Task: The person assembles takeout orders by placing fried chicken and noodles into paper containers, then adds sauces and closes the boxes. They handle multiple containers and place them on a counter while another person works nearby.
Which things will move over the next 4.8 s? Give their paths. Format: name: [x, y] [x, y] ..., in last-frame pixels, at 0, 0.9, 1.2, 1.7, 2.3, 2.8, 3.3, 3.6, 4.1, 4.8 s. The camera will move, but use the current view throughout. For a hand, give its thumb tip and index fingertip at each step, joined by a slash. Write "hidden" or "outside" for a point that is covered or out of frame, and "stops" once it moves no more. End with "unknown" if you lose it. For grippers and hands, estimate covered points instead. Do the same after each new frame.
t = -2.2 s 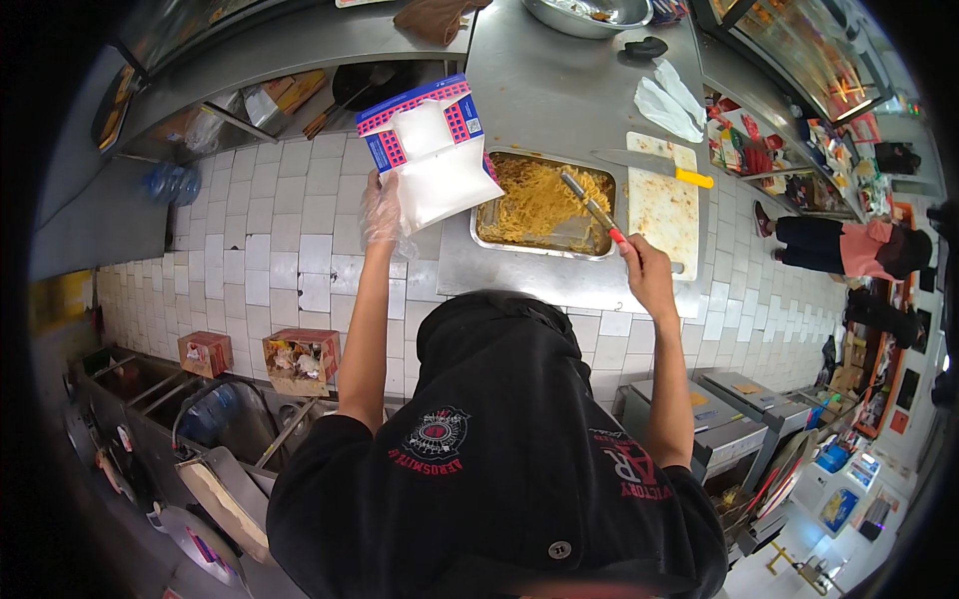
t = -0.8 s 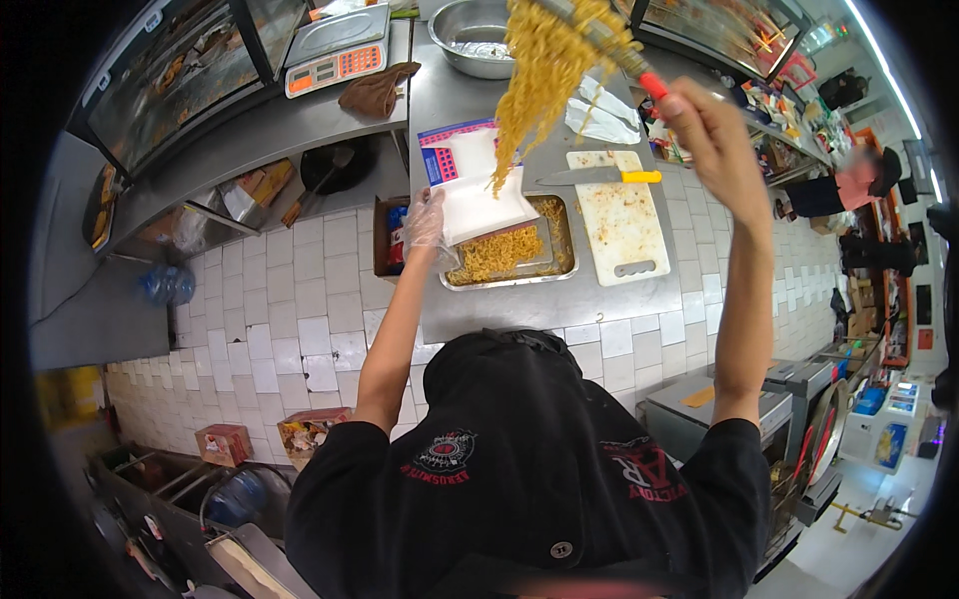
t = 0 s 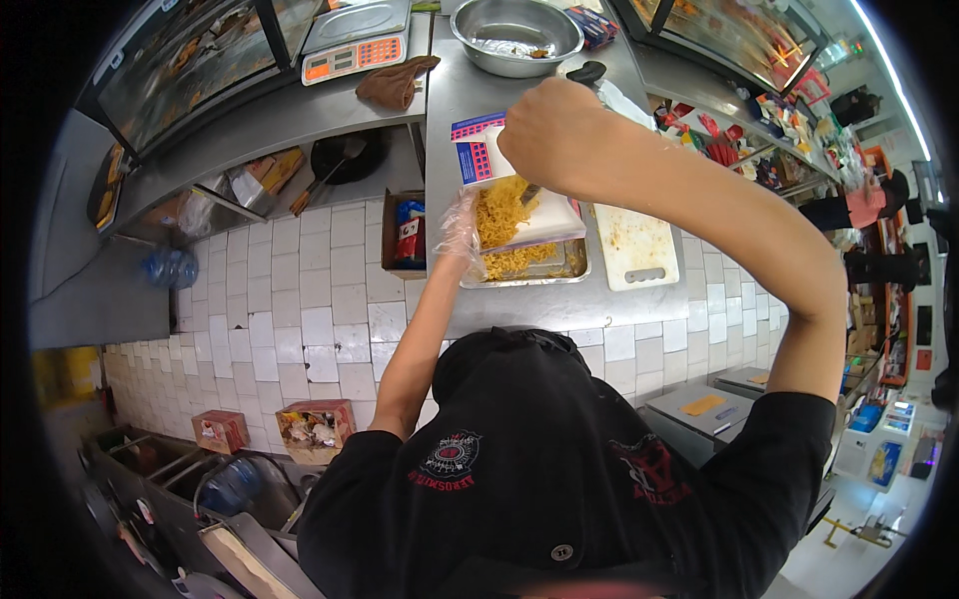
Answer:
blue and pink paper takeout box: [517, 192] [500, 184] [439, 185] [430, 228] [414, 223] [425, 199] [431, 195] [429, 195] [414, 207] [411, 215]
red-handled metal tongs: [532, 190] [553, 178] [573, 172] [546, 228] [560, 241] [621, 205] [675, 138] [678, 132] [578, 258] [570, 247]
bunch of fried noodles: [501, 210] [490, 216] [440, 218] [430, 256] [415, 255] [423, 231] [426, 227] [424, 229] [412, 240] [410, 247]
bunch of fried noodles: hidden hidden hidden hidden [518, 220] [564, 181] [599, 109] [596, 103] [521, 239] [522, 235]
left hand: [477, 184]/[486, 182] [461, 184]/[473, 188] [404, 200]/[409, 202] [398, 245]/[412, 241] [382, 246]/[394, 241] [391, 216]/[396, 214] [395, 206]/[398, 205] [392, 207]/[396, 205] [379, 225]/[384, 222] [377, 233]/[382, 231]
right hand: [545, 167]/[545, 157] [586, 175]/[599, 167] [610, 185]/[609, 176] [567, 241]/[575, 226] [574, 251]/[577, 245] [634, 228]/[640, 219] [694, 175]/[699, 162] [692, 174]/[695, 158] [593, 267]/[599, 252] [585, 255]/[580, 240]

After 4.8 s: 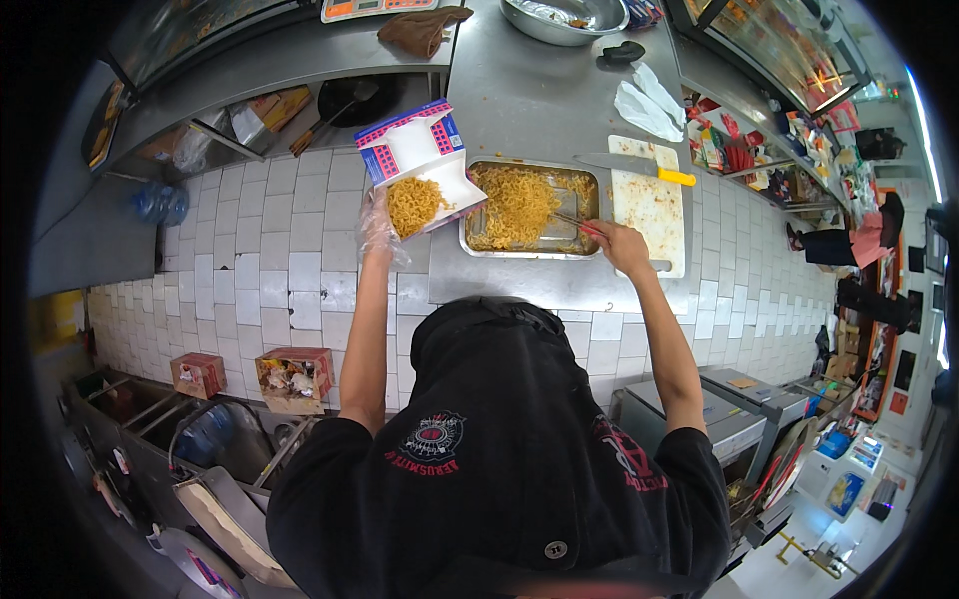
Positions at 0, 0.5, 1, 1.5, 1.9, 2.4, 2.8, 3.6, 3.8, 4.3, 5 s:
blue and pink paper takeout box: [420, 171] [430, 165] [444, 158] [469, 165] [494, 170] [511, 181] [497, 167] [494, 172] [492, 174] [461, 158] [399, 183]
red-handled metal tongs: [581, 226] [619, 214] [697, 152] [690, 61] [523, 218] [534, 186] [588, 190] [577, 187] [583, 174] [600, 176] [547, 247]
bunch of fried noodles: [414, 204] [423, 199] [432, 190] [453, 196] [463, 203] [492, 212] [484, 199] [485, 204] [480, 205] [456, 190] [406, 217]
bunch of fried noodles: [533, 207] [571, 182] [639, 81] [548, 19] [468, 202] hidden hidden hidden hidden hidden hidden
left hand: [381, 185]/[385, 184] [389, 177]/[393, 174] [402, 165]/[409, 165] [425, 164]/[427, 166] [436, 167]/[445, 163] [465, 174]/[469, 172] [451, 168]/[444, 167] [445, 176]/[447, 172] [446, 176]/[446, 172] [409, 169]/[416, 165] [361, 204]/[367, 198]
right hand: [596, 237]/[593, 221] [627, 238]/[630, 222] [694, 197]/[695, 168] [685, 131]/[682, 88] [547, 236]/[549, 218] [589, 168]/[589, 168] [634, 205]/[617, 171] [612, 176]/[598, 217] [614, 167]/[604, 213] [632, 189]/[596, 206] [569, 261]/[558, 234]

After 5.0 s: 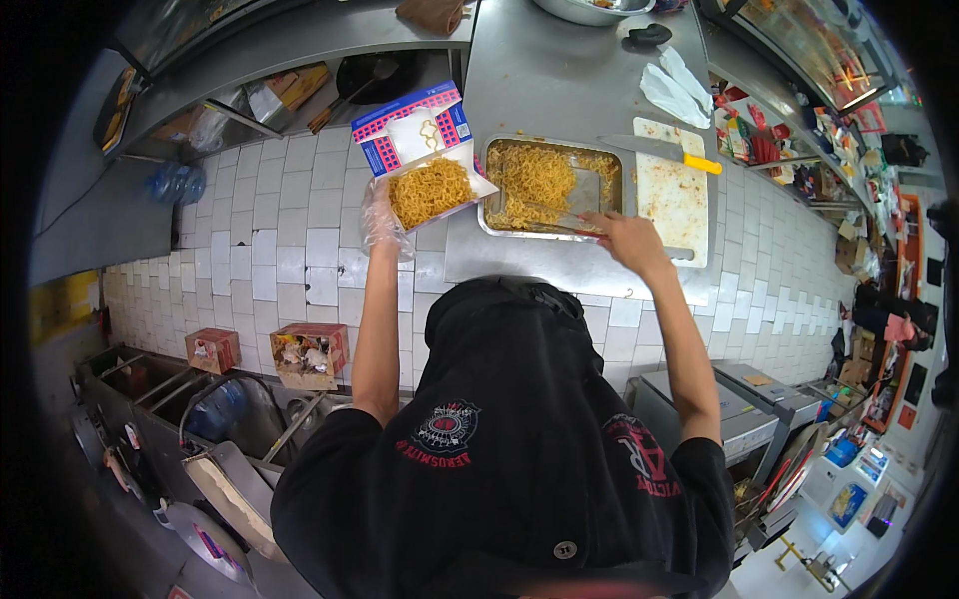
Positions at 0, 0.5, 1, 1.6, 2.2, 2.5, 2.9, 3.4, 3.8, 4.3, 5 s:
blue and pink paper takeout box: [423, 157] [425, 160] [437, 148] [487, 144] [477, 150] [432, 149] [419, 154] [431, 142] [439, 139] [460, 139] [460, 130]
red-handled metal tongs: [574, 226] [562, 212] [614, 200] [561, 202] [622, 204] [563, 218] [565, 201] [658, 186] [792, 88] [587, 64] [552, 220]
bunch of fried noodles: [429, 192] [432, 192] [443, 179] [483, 181] [475, 179] [438, 178] [427, 184] [437, 173] [442, 170] [459, 173] [465, 164]
bunch of fried noodles: hidden [531, 209] [550, 173] [493, 174] hidden hidden hidden hidden hidden hidden hidden
bunch of fried noodles: hidden hidden hidden hidden hidden hidden [527, 180] [602, 132] [603, 35] [458, 22] [483, 157]
left hand: [382, 177]/[389, 172] [385, 180]/[390, 174] [398, 162]/[402, 158] [442, 151]/[453, 146] [428, 159]/[440, 155] [395, 169]/[408, 162] [385, 176]/[396, 170] [393, 160]/[402, 156] [400, 152]/[412, 148] [411, 151]/[424, 145] [417, 141]/[430, 137]
right hand: [596, 242]/[586, 214] [589, 222]/[574, 207] [624, 233]/[623, 206] [592, 231]/[583, 191] [649, 233]/[649, 196] [594, 238]/[591, 212] [591, 225]/[588, 207] [664, 242]/[677, 216] [758, 169]/[791, 123] [586, 153]/[599, 106] [590, 256]/[595, 221]

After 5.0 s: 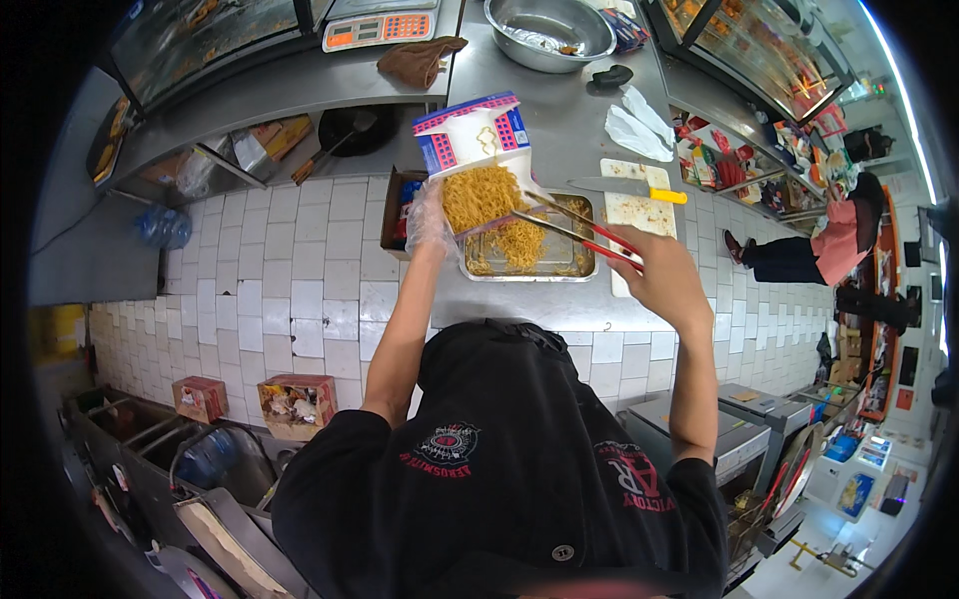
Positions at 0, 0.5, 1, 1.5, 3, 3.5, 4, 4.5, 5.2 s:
blue and pink paper takeout box: [477, 166] [480, 124] [477, 117] [642, 202] [746, 118] [769, 111] stops
red-handled metal tongs: [584, 232] [580, 243] [570, 244] hidden [684, 193] stops
bunch of fried noodles: [481, 198] [481, 155] [475, 150] [621, 231] [738, 129] stops
left hand: [438, 176]/[446, 173] [437, 140]/[449, 142] [431, 132]/[445, 133] [607, 199]/[601, 204] [729, 113]/[719, 115] [751, 108]/[743, 105] [794, 61]/[795, 56] [783, 47]/[783, 43] [784, 55]/[783, 50]
right hand: [614, 264]/[615, 235] [594, 270]/[595, 256] [589, 265]/[591, 246] [684, 270]/[683, 258] [757, 137]/[757, 133] [780, 159]/[771, 152] [799, 150]/[789, 145] stops

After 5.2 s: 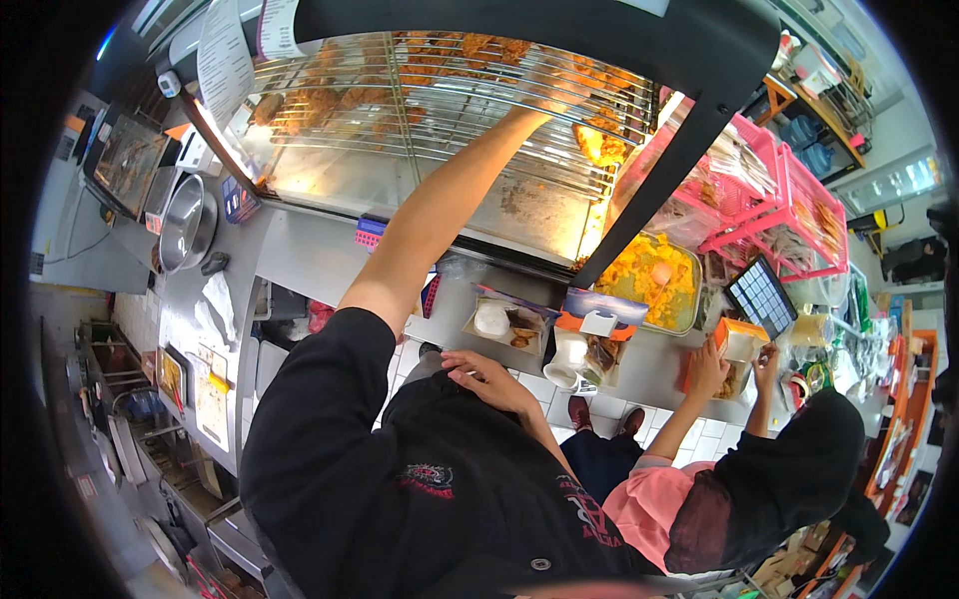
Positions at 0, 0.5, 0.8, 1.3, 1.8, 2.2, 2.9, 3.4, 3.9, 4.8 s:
blue and pink paper takeout box: [393, 262] [393, 262] [393, 262] [422, 261] [428, 266] [413, 265] [409, 268] [417, 267] [396, 264] [433, 287]
bunch of fried noodles: [399, 287] [399, 287] [399, 287] hidden hidden hidden [405, 280] [407, 277] [385, 275] [420, 302]
piece of fried chicken: [577, 78] [388, 263] [372, 313] [398, 292] [411, 293] [407, 292] [415, 293] [424, 289] [409, 284] [452, 306]
short receipt with purple edge: [279, 25] [279, 25] [279, 25] [279, 25] [279, 25] [279, 25] [268, 10] [445, 264] [436, 303] [435, 344]
left hand: [583, 68]/[577, 55] [374, 268]/[406, 244] [385, 308]/[371, 299] [414, 297]/[431, 266] [418, 305]/[435, 272] [423, 302]/[419, 287] [396, 271]/[395, 261] [394, 261]/[390, 266] [366, 262]/[367, 262] [405, 300]/[404, 277]
right hand: [453, 374]/[444, 355] [449, 364]/[438, 349] [416, 313]/[445, 279] [455, 299]/[469, 280] [466, 296]/[477, 281] [456, 292]/[470, 286] [328, 16]/[351, 9] [466, 302]/[470, 291] [448, 324]/[467, 302] [502, 329]/[547, 325]

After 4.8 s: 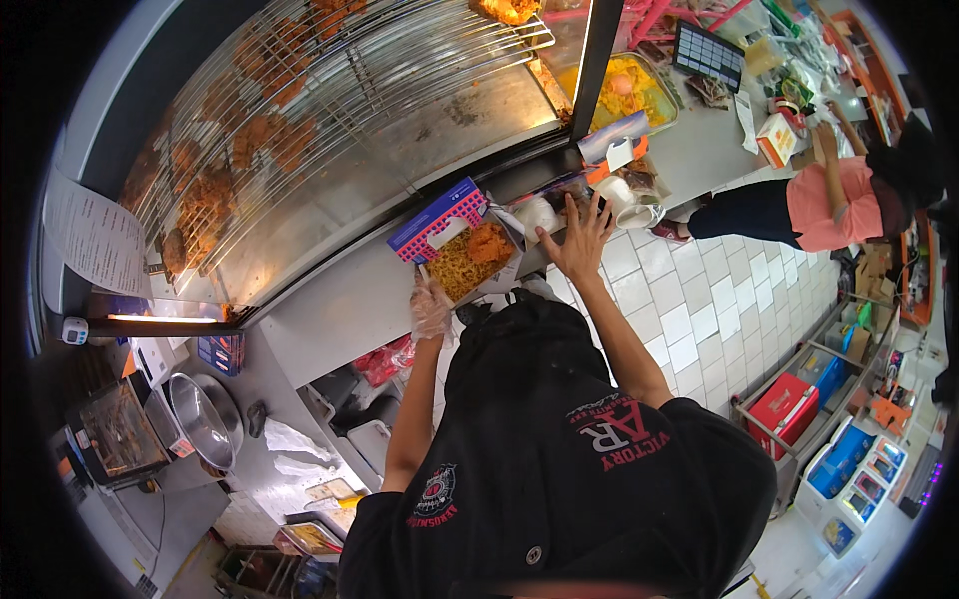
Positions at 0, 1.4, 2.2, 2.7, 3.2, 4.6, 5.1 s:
blue and pink paper takeout box: [456, 244] [556, 202] stops
bunch of fried noodles: [454, 268] [546, 226] stops
piece of fried chicken: [487, 244] [577, 204] stops
long white receipt: [96, 237] [96, 237] [172, 142] outside outside outside outside
open paper box with rice and chicken: [551, 213] hidden [627, 175] stops
left hand: [436, 281]/[416, 265] [357, 261]/[341, 260] [255, 188]/[260, 174] [509, 9]/[508, 5] [600, 18]/[583, 5] [491, 297]/[497, 298] [491, 369]/[494, 367]
right hand: [539, 229]/[571, 194] [595, 132]/[600, 131] [133, 118]/[123, 90] unknown

